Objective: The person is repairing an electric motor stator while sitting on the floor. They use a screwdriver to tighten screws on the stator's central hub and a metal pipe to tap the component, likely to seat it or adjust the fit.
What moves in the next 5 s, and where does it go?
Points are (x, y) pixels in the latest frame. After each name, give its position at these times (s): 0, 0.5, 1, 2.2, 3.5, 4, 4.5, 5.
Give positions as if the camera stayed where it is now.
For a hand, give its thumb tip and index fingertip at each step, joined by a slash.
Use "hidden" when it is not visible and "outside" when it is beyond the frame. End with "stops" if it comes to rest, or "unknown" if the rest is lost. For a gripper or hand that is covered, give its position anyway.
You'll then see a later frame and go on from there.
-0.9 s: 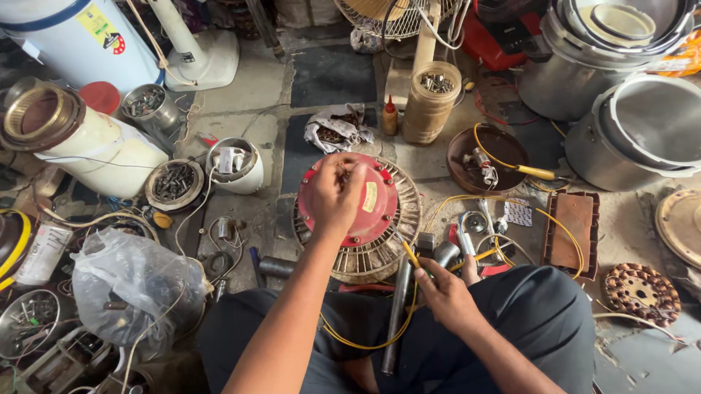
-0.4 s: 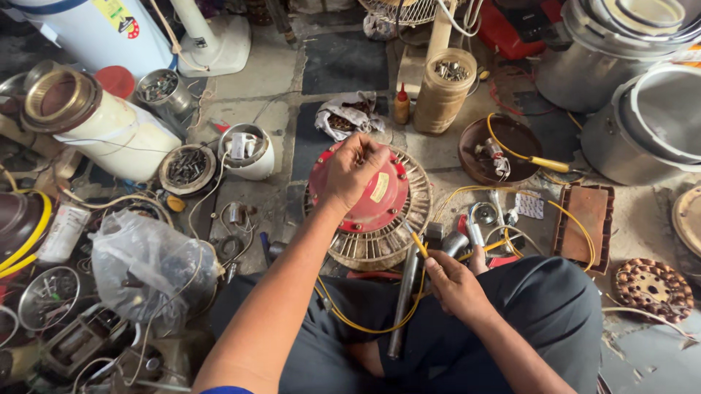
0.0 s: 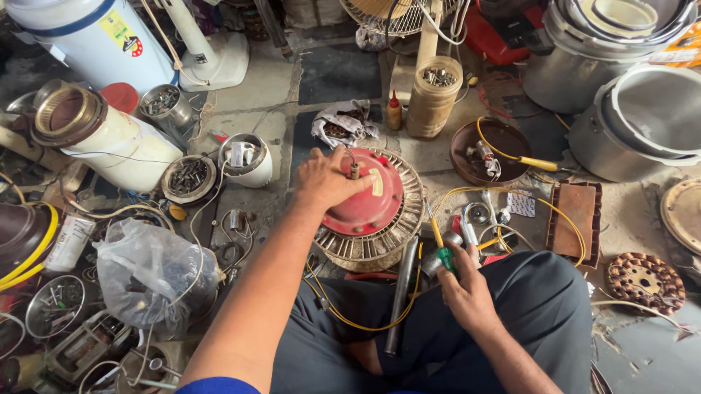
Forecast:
green-handled screwdriver with yellow shaft: (444, 253) (486, 203) (396, 193) (451, 283) (408, 287) (401, 276) (406, 272) (412, 273)
left hand: (372, 183)/(340, 143) (373, 175)/(314, 160) (370, 176)/(313, 157) (368, 175)/(342, 151) (361, 173)/(350, 161) (353, 170)/(348, 158) (360, 166)/(347, 165) (362, 170)/(349, 164)
right hand: (439, 268)/(442, 246) (479, 209)/(500, 185) (393, 193)/(403, 153) (462, 296)/(447, 276) (406, 281)/(406, 266) (400, 277)/(403, 264) (403, 278)/(407, 264) (407, 276)/(411, 263)

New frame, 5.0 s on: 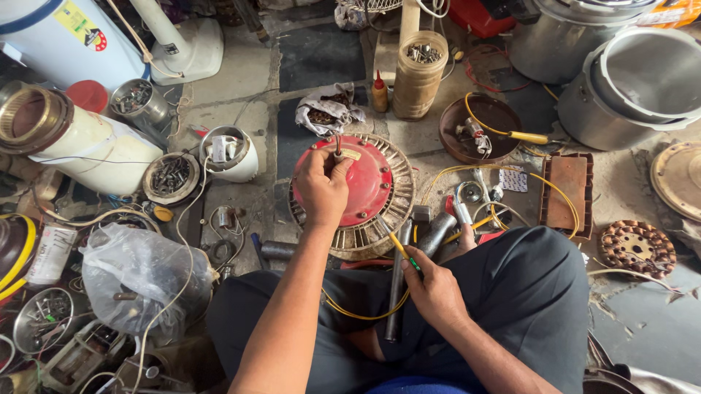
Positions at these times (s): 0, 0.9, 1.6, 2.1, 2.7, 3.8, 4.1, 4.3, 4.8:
green-handled screwdriver with yellow shaft: (410, 259) (410, 258) (414, 257) (417, 258) (416, 189) (397, 187) (396, 185) (393, 186) (424, 167)
red round motor housing with shaft: (343, 183) (341, 183) (335, 190) (330, 189) (331, 194) (332, 192) (338, 195) stops
left hand: (351, 158)/(337, 153) (351, 159)/(336, 153) (377, 222)/(372, 213) (364, 214)/(357, 204) (319, 217)/(304, 218) (257, 170)/(261, 165) (312, 139)/(310, 140) (324, 151)/(323, 149) (340, 149)/(318, 149)
right hand: (404, 263)/(408, 249) (404, 262)/(409, 249) (409, 257)/(411, 253) (413, 256)/(412, 255) (392, 190)/(397, 174) (378, 197)/(384, 184) (379, 194)/(385, 182) (384, 187)/(392, 179) (403, 163)/(411, 162)

